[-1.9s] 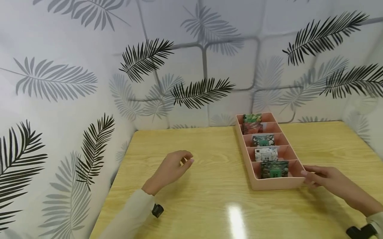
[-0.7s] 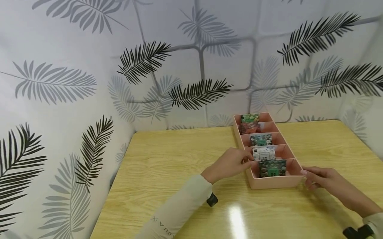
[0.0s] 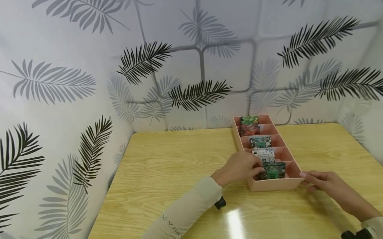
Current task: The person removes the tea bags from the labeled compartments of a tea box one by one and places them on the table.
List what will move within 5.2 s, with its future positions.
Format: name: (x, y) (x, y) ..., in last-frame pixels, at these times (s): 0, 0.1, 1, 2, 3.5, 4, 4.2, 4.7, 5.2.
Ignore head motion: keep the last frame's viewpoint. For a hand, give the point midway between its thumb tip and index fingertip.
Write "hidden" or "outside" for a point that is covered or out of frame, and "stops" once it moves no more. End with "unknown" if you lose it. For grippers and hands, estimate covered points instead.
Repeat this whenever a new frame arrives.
dark tea bag with green label: (272, 171) (273, 171) (272, 171) (243, 154) (187, 147) (175, 145) (170, 145) (163, 146) (159, 147)
left hand: (258, 166) (258, 166) (258, 161) (231, 145) (181, 137) (170, 136) (167, 136) (161, 137) (158, 139)

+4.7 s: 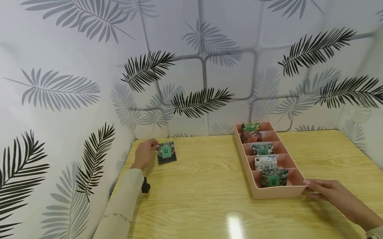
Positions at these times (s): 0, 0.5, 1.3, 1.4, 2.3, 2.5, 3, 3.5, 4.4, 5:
left hand: (163, 143) (160, 145) (159, 145) (160, 144) (188, 142) (196, 144) (220, 151) (239, 159) (260, 170) (262, 172)

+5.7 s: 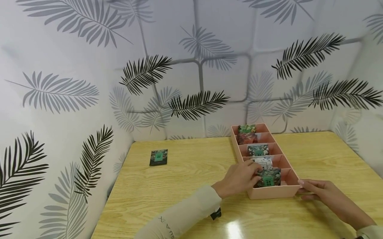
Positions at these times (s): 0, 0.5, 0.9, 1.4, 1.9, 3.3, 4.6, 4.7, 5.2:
dark tea bag with green label: (269, 179) (269, 179) (268, 179) (266, 179) (260, 167) (203, 150) (177, 154) stops
left hand: (256, 170) (256, 173) (258, 175) (255, 169) (246, 154) (196, 140) (175, 143) stops

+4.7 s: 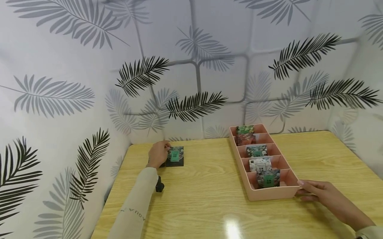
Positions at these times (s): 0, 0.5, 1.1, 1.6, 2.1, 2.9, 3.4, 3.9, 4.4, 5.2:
left hand: (173, 145) (173, 145) (175, 145) (189, 145) (210, 149) (242, 161) (256, 170) (257, 173) (260, 175) (253, 162)

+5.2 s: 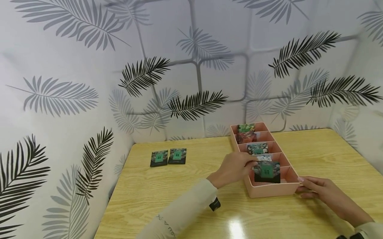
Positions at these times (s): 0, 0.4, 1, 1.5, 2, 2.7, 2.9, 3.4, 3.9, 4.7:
dark tea bag with green label: (267, 172) (259, 165) (244, 156) (227, 151) (211, 150) (200, 153) stops
left hand: (254, 159) (245, 152) (232, 145) (217, 141) (204, 141) (194, 143) (193, 143) (193, 144) (191, 144) (199, 142)

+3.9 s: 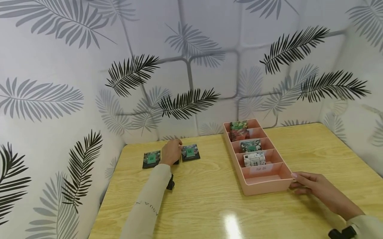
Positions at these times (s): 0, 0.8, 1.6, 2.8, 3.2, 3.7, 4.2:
left hand: (185, 143) (192, 141) (222, 147) (244, 155) (246, 153) (250, 159) (249, 156)

